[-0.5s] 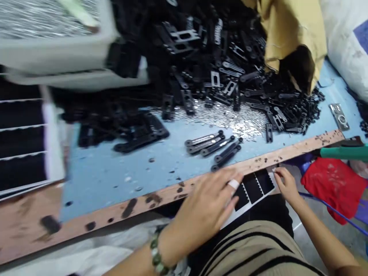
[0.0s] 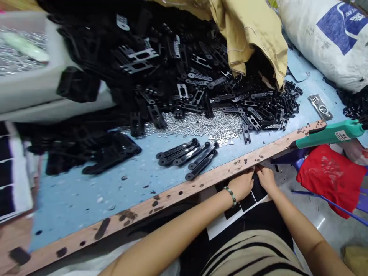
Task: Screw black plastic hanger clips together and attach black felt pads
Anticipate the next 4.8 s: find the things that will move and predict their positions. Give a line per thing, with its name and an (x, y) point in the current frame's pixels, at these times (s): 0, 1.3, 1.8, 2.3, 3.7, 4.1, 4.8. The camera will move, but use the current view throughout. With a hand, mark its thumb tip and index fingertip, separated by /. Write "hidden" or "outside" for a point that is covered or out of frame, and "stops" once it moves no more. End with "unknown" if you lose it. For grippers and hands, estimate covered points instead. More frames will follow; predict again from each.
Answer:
bunch of black hanger clips: (187, 156) (181, 168) (186, 169) (170, 170) (186, 170) (174, 164) (187, 159)
left hand: (252, 178)/(258, 167) (148, 195)/(158, 177) (152, 190)/(163, 173) (116, 183)/(141, 164) (152, 186)/(159, 166) (159, 196)/(172, 177) (258, 195)/(261, 184)
right hand: (256, 167)/(256, 171) (167, 161)/(176, 160) (174, 162)/(179, 161) (154, 169)/(156, 165) (171, 156)/(175, 151) (154, 190)/(144, 198) unknown

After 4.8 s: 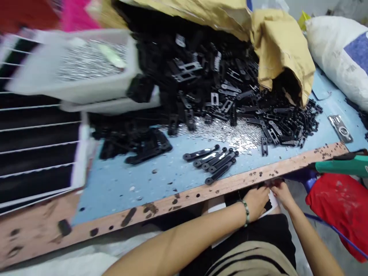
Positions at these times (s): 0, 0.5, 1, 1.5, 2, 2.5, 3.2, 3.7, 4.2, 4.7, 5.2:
bunch of black hanger clips: (213, 161) (213, 161) (210, 169) (175, 184) hidden hidden hidden hidden hidden hidden hidden
black plastic hanger clip: hidden hidden hidden hidden hidden (196, 147) (192, 160) (196, 158) (207, 143) (208, 157) (202, 154)
left hand: (268, 209)/(272, 198) (223, 185)/(205, 152) (215, 181)/(214, 159) (197, 195)/(185, 169) outside (155, 137)/(138, 127) (205, 156)/(207, 156) (210, 156)/(211, 155) (215, 142)/(213, 147) (217, 159)/(214, 159) (209, 157)/(206, 164)

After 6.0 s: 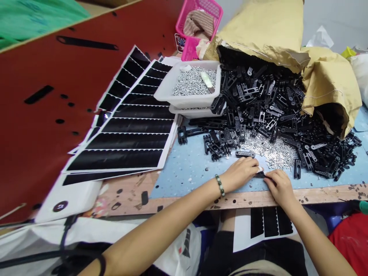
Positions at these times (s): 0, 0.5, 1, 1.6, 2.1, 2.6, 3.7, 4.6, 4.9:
black plastic hanger clip: (245, 154) (245, 154) (245, 154) (245, 154) (245, 154) (245, 154) (247, 144) (266, 156) (253, 149)
left hand: (257, 172)/(261, 170) (255, 169)/(256, 170) (256, 168)/(255, 169) (256, 168)/(258, 169) (254, 169)/(255, 170) (253, 172)/(257, 171) (254, 146)/(252, 150) (269, 161)/(258, 165) (254, 150)/(252, 152)
right hand: (265, 178)/(263, 176) (265, 177)/(262, 177) (264, 176)/(263, 178) (264, 176)/(263, 178) (264, 178)/(262, 177) (264, 176)/(262, 175) (300, 133)/(297, 128) (274, 160)/(269, 156) (266, 162)/(266, 163)

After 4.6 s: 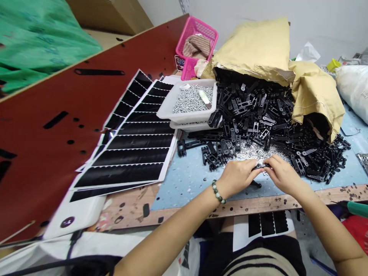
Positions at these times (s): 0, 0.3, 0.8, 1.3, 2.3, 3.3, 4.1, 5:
black plastic hanger clip: (259, 165) (248, 159) (252, 163) (253, 168) (247, 177) stops
black plastic hanger clip: hidden hidden hidden hidden (260, 152) (264, 151) (248, 156) (246, 158)
left hand: (263, 169)/(253, 173) (249, 160)/(248, 162) (254, 164)/(256, 165) (252, 168)/(256, 170) (266, 158)/(260, 161) (269, 156)/(268, 152) (251, 157)/(247, 161) (248, 158)/(251, 156)
right hand: (267, 168)/(263, 164) (262, 170)/(262, 171) (262, 170)/(261, 169) (261, 172)/(256, 171) (297, 138)/(299, 134) (270, 151)/(268, 149) (260, 161)/(256, 158) (258, 165)/(255, 165)

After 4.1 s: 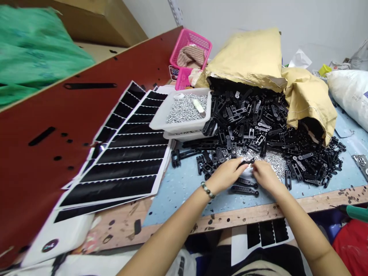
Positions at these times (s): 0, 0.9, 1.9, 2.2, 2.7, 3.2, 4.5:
black plastic hanger clip: (244, 163) (242, 165) (245, 179) stops
black plastic hanger clip: hidden hidden (249, 150) (250, 158) (248, 154) (252, 156) (242, 165)
left hand: (247, 164)/(244, 168) (245, 165)/(248, 162) (254, 150)/(255, 153) (253, 160)/(249, 165) (253, 156)/(252, 156) (257, 159)/(255, 158) (242, 167)/(243, 170)
right hand: (257, 167)/(253, 165) (255, 172)/(253, 172) (267, 155)/(263, 154) (291, 135)/(287, 133) (291, 134)/(288, 131) (258, 157)/(256, 155) (252, 170)/(254, 169)

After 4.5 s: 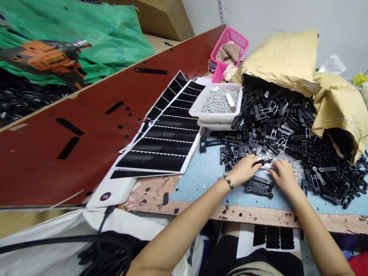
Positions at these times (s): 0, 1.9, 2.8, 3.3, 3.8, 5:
black plastic hanger clip: (260, 163) (263, 178) stops
black plastic hanger clip: hidden hidden (279, 155) (271, 161) (254, 157) (265, 170)
left hand: (261, 164)/(261, 167) (275, 149)/(276, 150) (281, 160)/(282, 157) (272, 164)/(267, 166) (254, 160)/(253, 163) (263, 170)/(264, 174)
right hand: (269, 169)/(271, 169) (333, 165)/(328, 159) (301, 152)/(299, 145) (278, 157)/(277, 162) (262, 168)/(259, 167) (271, 175)/(267, 172)

